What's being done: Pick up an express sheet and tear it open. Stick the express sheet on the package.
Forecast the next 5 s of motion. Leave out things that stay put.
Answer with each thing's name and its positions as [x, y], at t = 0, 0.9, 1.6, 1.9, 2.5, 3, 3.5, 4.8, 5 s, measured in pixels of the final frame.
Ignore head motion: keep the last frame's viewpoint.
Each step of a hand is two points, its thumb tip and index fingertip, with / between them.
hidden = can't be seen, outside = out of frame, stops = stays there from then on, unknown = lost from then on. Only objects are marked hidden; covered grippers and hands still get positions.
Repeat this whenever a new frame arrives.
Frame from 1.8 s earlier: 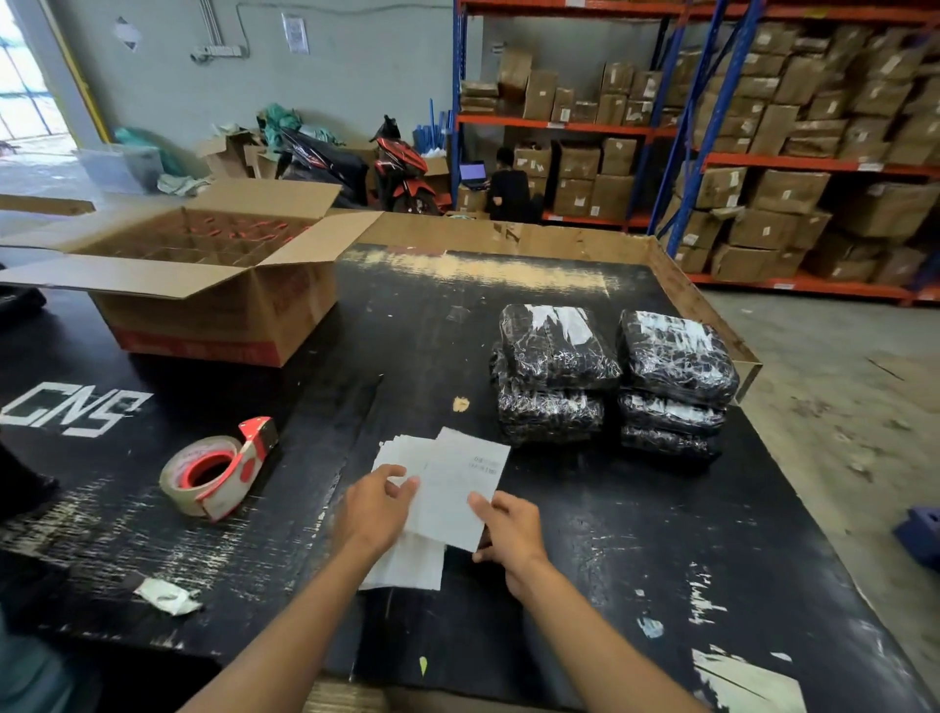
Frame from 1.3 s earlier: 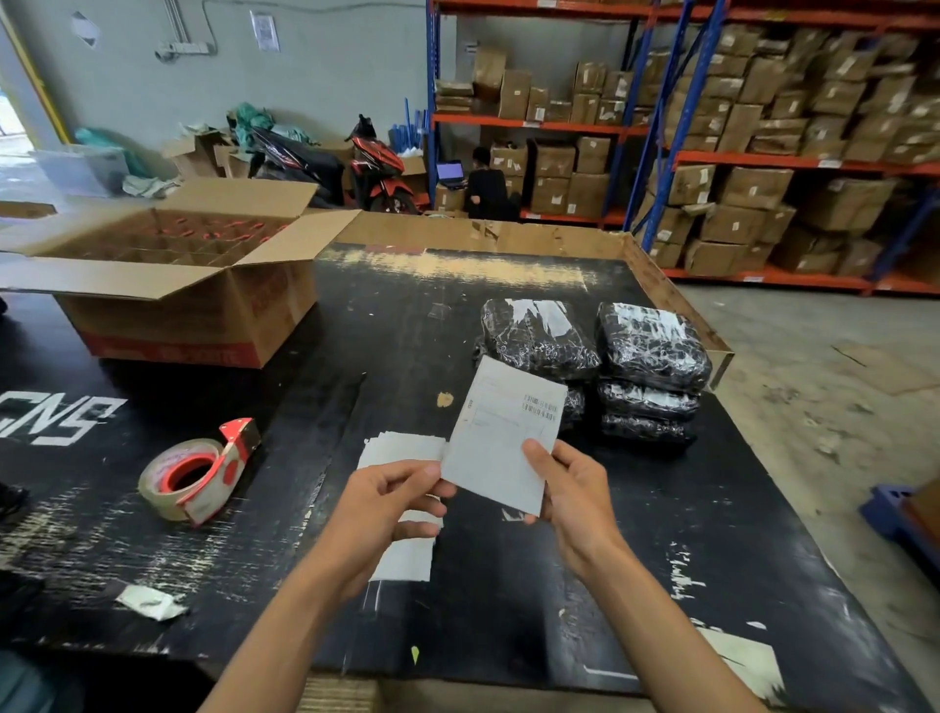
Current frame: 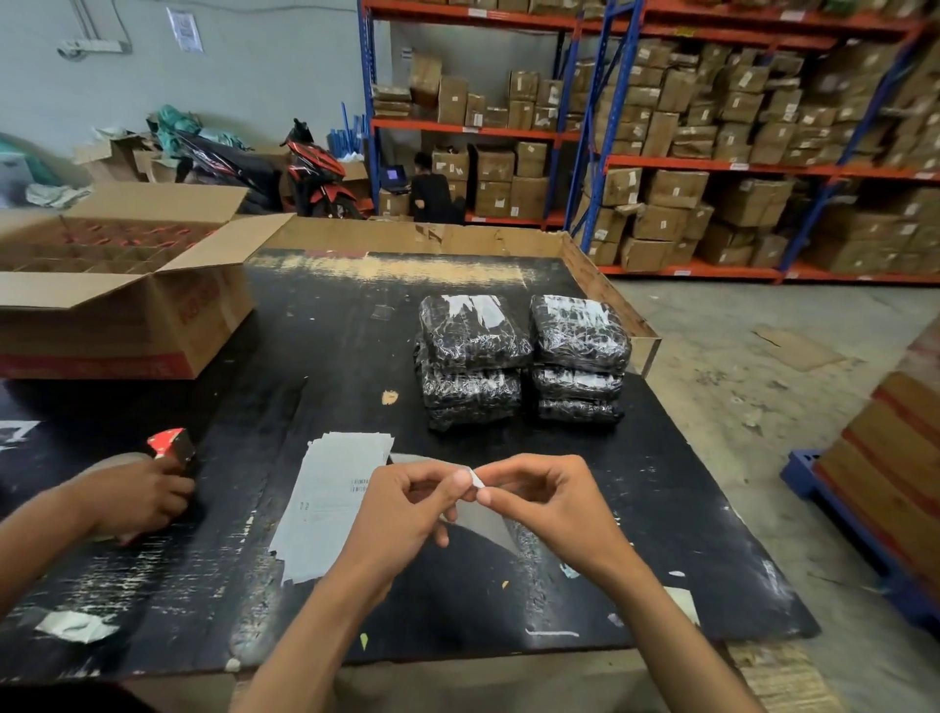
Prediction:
white shipping label: [477, 515] [491, 558] [522, 498] [547, 484] [486, 454] [478, 429] [458, 394] [481, 300] [480, 306]
white label backing paper: hidden hidden [440, 502] [418, 449] [374, 389] [387, 384] [424, 338] stops
left hand: [466, 469]/[478, 481] [488, 483]/[496, 504] [391, 470]/[390, 485] [359, 445]/[356, 433] [352, 399]/[348, 392] [358, 379]/[357, 382] [434, 388]/[439, 397] [464, 314]/[451, 287] [467, 319]/[454, 291]
right hand: [478, 490]/[472, 476] [500, 498]/[495, 505] [574, 488]/[561, 487] [611, 483]/[602, 483] [531, 414]/[523, 425] [514, 388]/[509, 398] [482, 404]/[480, 405] [499, 317]/[505, 302] [498, 321]/[504, 304]

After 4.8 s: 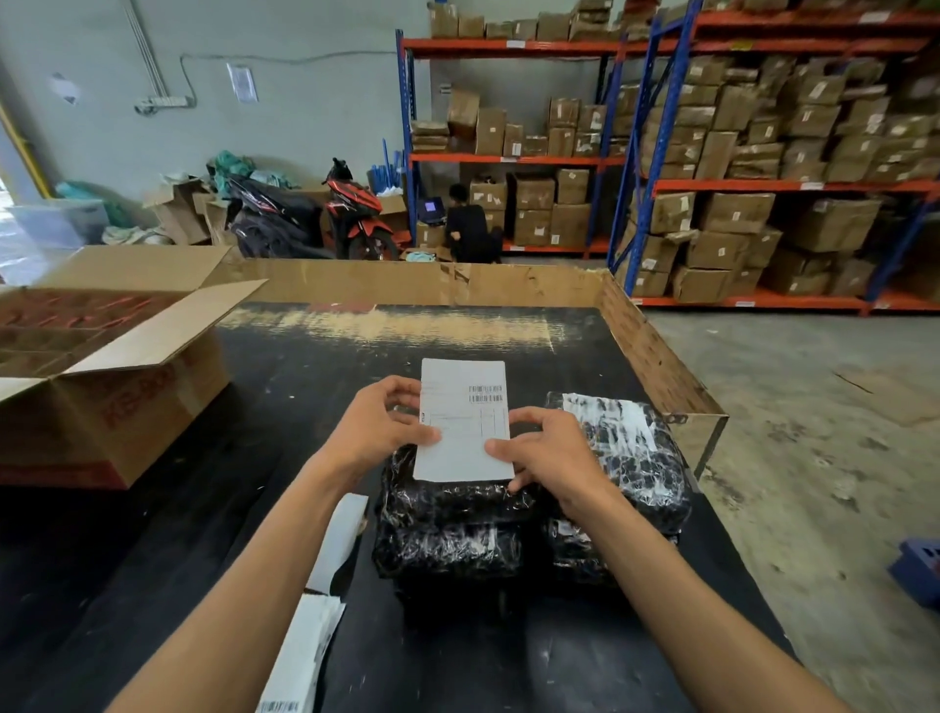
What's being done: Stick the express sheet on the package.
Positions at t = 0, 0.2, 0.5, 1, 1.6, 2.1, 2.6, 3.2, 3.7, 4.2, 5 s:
white shipping label: [464, 420] [464, 425] [462, 428] [461, 426] [461, 441] [458, 443] [456, 444] [461, 445] [460, 444] [462, 451] [449, 532]
black plastic-wrapped package: [458, 478] [458, 478] [458, 478] [458, 478] [458, 478] [458, 478] [458, 478] [458, 478] [458, 459] [454, 470] [434, 563]
left hand: [439, 441]/[426, 397] [444, 447]/[430, 401] [444, 450]/[428, 405] [443, 439]/[405, 377] [463, 458]/[433, 400] [431, 408]/[429, 395] [423, 409]/[421, 394] [441, 489]/[409, 400] [442, 472]/[390, 413] [426, 463]/[388, 430] [377, 561]/[368, 496]
right hand: [487, 449]/[497, 428] [488, 450]/[498, 424] [484, 452]/[496, 427] [477, 463]/[511, 395] [489, 429]/[477, 403] [486, 423]/[468, 394] [479, 412]/[503, 406] [498, 490]/[492, 420] [510, 486]/[498, 387] [469, 508]/[486, 435] [472, 619]/[489, 511]

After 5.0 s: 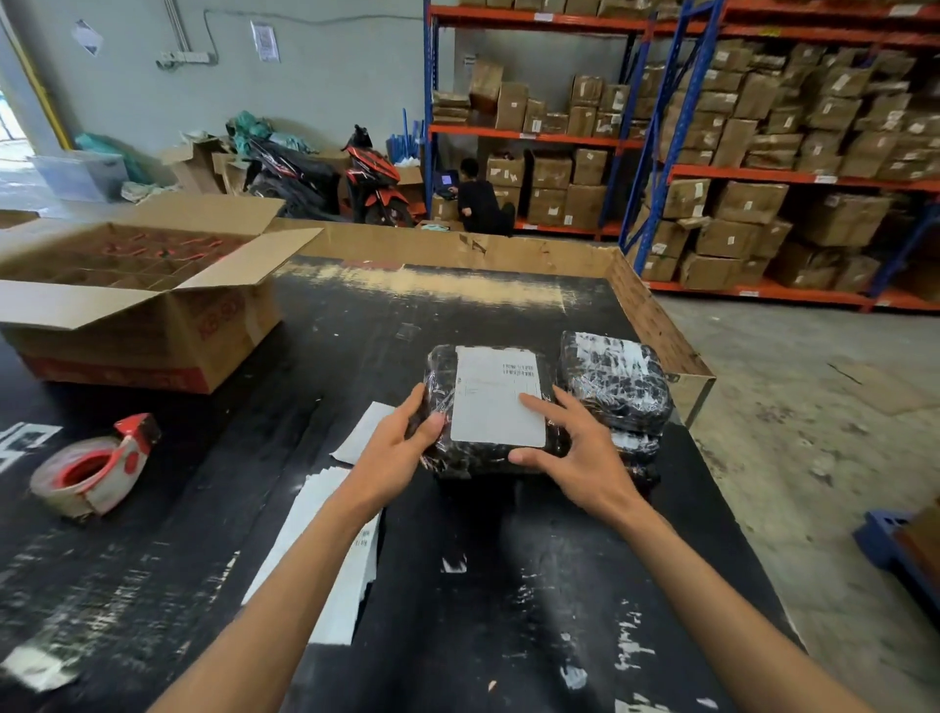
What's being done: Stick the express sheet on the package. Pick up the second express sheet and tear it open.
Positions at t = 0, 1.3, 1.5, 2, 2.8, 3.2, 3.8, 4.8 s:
white shipping label: [496, 395] [508, 574] stops
white shipping label: hidden [327, 558] [333, 560] [354, 505] [451, 497] [424, 545] [429, 579] [530, 476]
black plastic-wrapped package: [489, 407] [502, 583] stops
left hand: [443, 415]/[433, 378] [305, 586]/[302, 548] [321, 589]/[301, 546] [285, 534]/[294, 526] [369, 559]/[386, 543] [397, 554]/[406, 544] [435, 570]/[440, 568] [363, 445]/[364, 452]
right hand: [509, 455]/[522, 392] [333, 569]/[362, 539] [346, 572]/[385, 540] [380, 515]/[370, 521] [493, 498]/[473, 506] [468, 532]/[482, 492] [445, 586]/[444, 577] [594, 465]/[580, 476]

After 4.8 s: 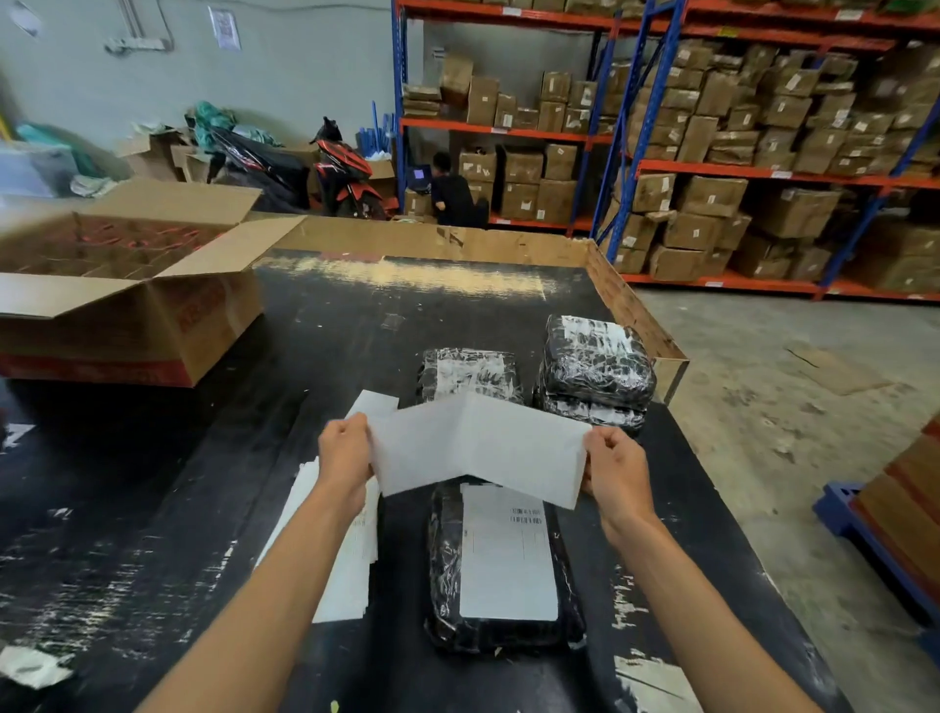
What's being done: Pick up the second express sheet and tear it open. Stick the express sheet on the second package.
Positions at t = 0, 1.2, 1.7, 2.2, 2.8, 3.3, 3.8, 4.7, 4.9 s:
white shipping label: [526, 448] [478, 367] [468, 324] [478, 342] [472, 365] [473, 366] [473, 370] [465, 382] [465, 383]
white label backing paper: [417, 445] hidden hidden hidden [347, 428] stops
left hand: [362, 426]/[363, 433] [429, 320]/[444, 357] [433, 318]/[441, 316] [451, 348]/[453, 336] [458, 383]/[448, 359] [455, 382]/[450, 360] [470, 390]/[454, 351] [444, 361]/[449, 346] [451, 358]/[452, 346]
right hand: [587, 435]/[574, 446] [504, 355]/[505, 360] [468, 401]/[465, 383] [498, 375]/[505, 363] [491, 397]/[506, 375] [487, 397]/[501, 365] [475, 395]/[504, 354] [491, 368]/[491, 353] [492, 371]/[491, 351]

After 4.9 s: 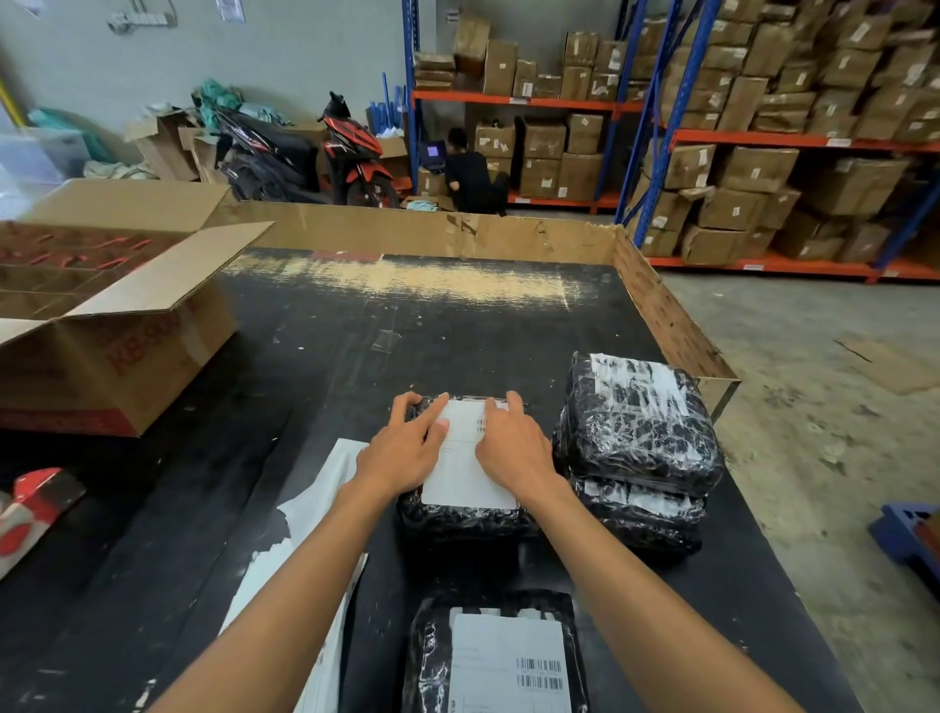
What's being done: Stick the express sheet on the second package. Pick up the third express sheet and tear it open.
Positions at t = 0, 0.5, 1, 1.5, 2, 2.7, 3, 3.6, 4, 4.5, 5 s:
white shipping label: [461, 454] [466, 456] [462, 451] [463, 453] [467, 450] [478, 481] [499, 596] [494, 685] stops
white shipping label: hidden hidden hidden hidden hidden hidden hidden hidden outside [259, 706] outside
black plastic-wrapped package: [464, 468] [464, 468] [464, 468] [465, 466] [469, 467] [475, 521] [492, 653] outside stops
left hand: [444, 416]/[447, 393] [440, 490]/[443, 413] [453, 442]/[448, 413] [433, 430]/[436, 409] [420, 449]/[413, 435] [417, 500]/[407, 474] [427, 643]/[406, 586] outside/[342, 686] outside outside/[198, 710] outside
right hand: [498, 433]/[498, 400] [506, 485]/[490, 432] [480, 457]/[485, 422] [500, 437]/[493, 407] [466, 493]/[508, 431] [485, 571]/[535, 481] outside/[545, 634] outside outside outside outside

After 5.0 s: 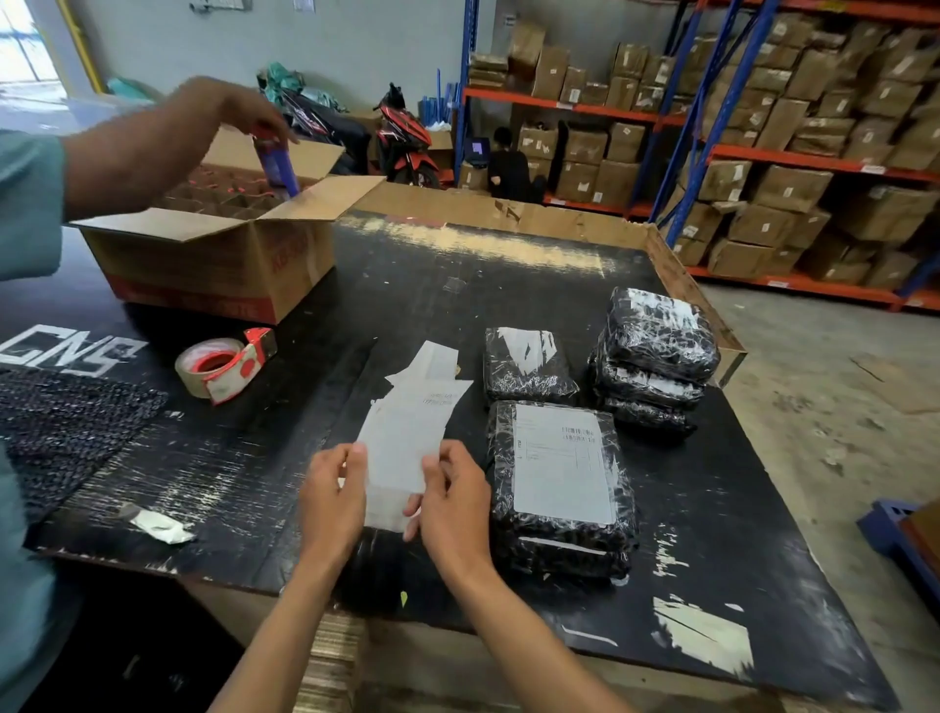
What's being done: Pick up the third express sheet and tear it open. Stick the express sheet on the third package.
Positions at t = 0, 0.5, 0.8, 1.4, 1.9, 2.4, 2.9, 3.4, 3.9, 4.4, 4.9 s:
white shipping label: [407, 438] [504, 410] [518, 432] [504, 445] [520, 407] [553, 408] [578, 337] [537, 342] [548, 313] [544, 305] [531, 337]
white label backing paper: hidden hidden hidden hidden [487, 389] [461, 397] [407, 362] [436, 359] [430, 349] stops
left hand: [360, 446]/[371, 461] [431, 437]/[448, 449] [452, 433]/[464, 439] [505, 428]/[514, 436] [469, 408]/[469, 427] [422, 385]/[426, 385] [380, 365]/[370, 352] [426, 349]/[406, 347] [500, 286]/[504, 311] [509, 302]/[514, 297] [507, 332]/[507, 324]
right hand: [432, 456]/[420, 464] [506, 405]/[501, 393] [522, 412]/[531, 401] [512, 442]/[510, 430] [559, 406]/[552, 415] [620, 392]/[608, 401] [651, 341]/[639, 346] [598, 332]/[591, 339] [581, 308]/[576, 312] [537, 353]/[536, 339] [552, 365]/[552, 355]

